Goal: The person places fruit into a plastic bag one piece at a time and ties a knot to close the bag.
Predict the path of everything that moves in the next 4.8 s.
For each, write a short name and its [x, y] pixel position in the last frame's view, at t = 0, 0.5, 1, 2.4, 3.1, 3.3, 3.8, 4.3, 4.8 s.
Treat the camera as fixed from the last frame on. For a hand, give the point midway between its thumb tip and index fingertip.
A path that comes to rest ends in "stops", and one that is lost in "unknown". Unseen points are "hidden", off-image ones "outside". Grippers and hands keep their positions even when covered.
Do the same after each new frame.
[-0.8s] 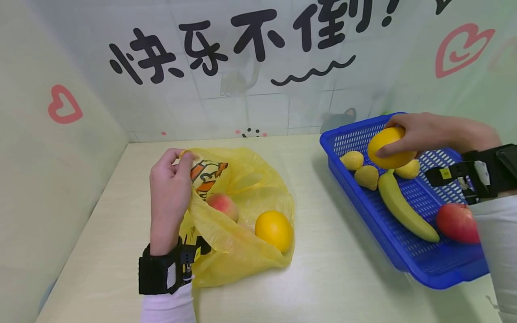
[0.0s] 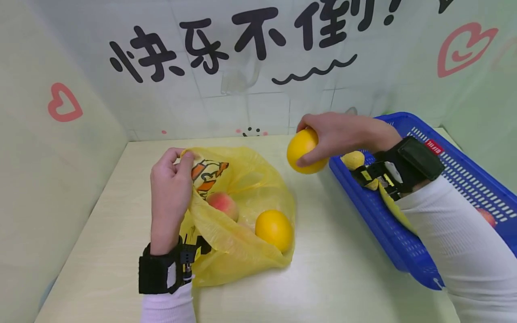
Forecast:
orange: [308, 151] [272, 176] [252, 192] [249, 205] stops
right hand: [294, 149] [258, 174] [241, 191] [240, 206] [238, 206] [237, 204] [246, 193] [296, 172] [379, 150]

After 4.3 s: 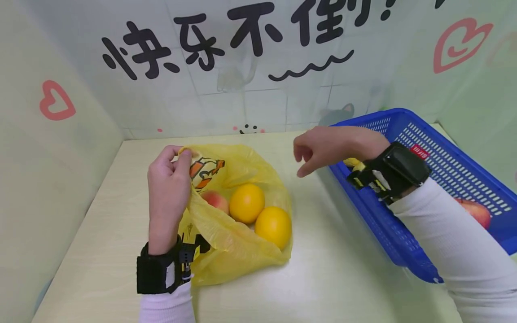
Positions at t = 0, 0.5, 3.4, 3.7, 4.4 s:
red apple: [475, 214] [475, 214] hidden hidden [373, 143]
right hand: [293, 169] [376, 147] unknown

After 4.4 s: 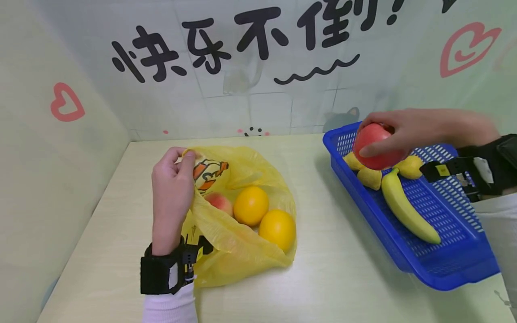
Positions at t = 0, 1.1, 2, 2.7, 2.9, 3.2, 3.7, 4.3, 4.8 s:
red apple: [380, 146] [250, 183] [235, 170] [240, 174] [240, 175] [240, 175] stops
left hand: [196, 154] [195, 153] [199, 158] [196, 165] stops
right hand: [353, 144] [239, 184] [223, 170] [229, 176] [229, 178] [230, 179] [257, 166] [338, 142] [383, 164]

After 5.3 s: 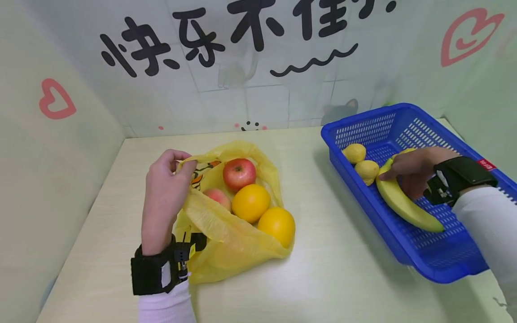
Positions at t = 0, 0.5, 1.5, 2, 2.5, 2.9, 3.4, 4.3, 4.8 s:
banana: [402, 202] [402, 202] [419, 190] [377, 153] [334, 138] [293, 142] [249, 157] [216, 181] [210, 190]
right hand: [378, 183] [376, 186] [390, 170] [365, 133] [326, 119] [289, 120] [246, 131] [214, 165] [209, 182]

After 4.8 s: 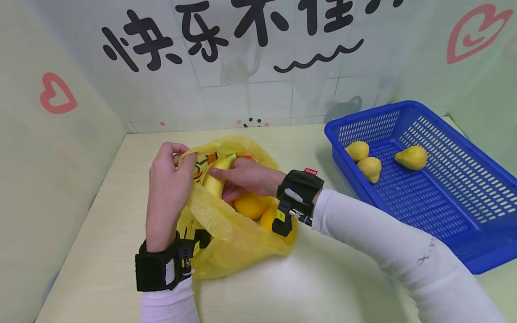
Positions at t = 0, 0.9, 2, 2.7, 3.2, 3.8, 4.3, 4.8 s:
small yellow pear: [358, 151] [358, 151] [358, 151] [358, 151] [358, 155] [359, 157] [365, 150] [360, 129]
right hand: [212, 179] [216, 178] [320, 126] [341, 155] [344, 162] [344, 164] [351, 157] [342, 137]

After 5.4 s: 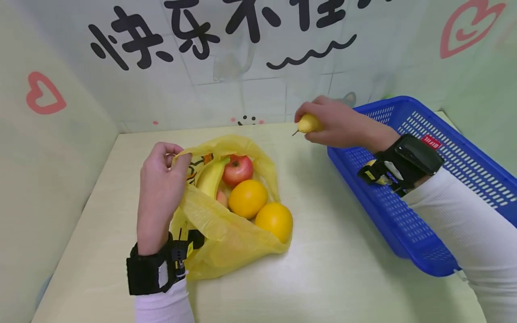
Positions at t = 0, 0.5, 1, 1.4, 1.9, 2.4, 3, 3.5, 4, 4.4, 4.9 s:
small yellow pear: [309, 124] [263, 141] [237, 169] [227, 182] stops
right hand: [297, 130] [251, 146] [230, 173] [222, 182] [216, 184] [215, 185] [236, 161] [295, 131] [339, 143] [345, 166] [354, 176]

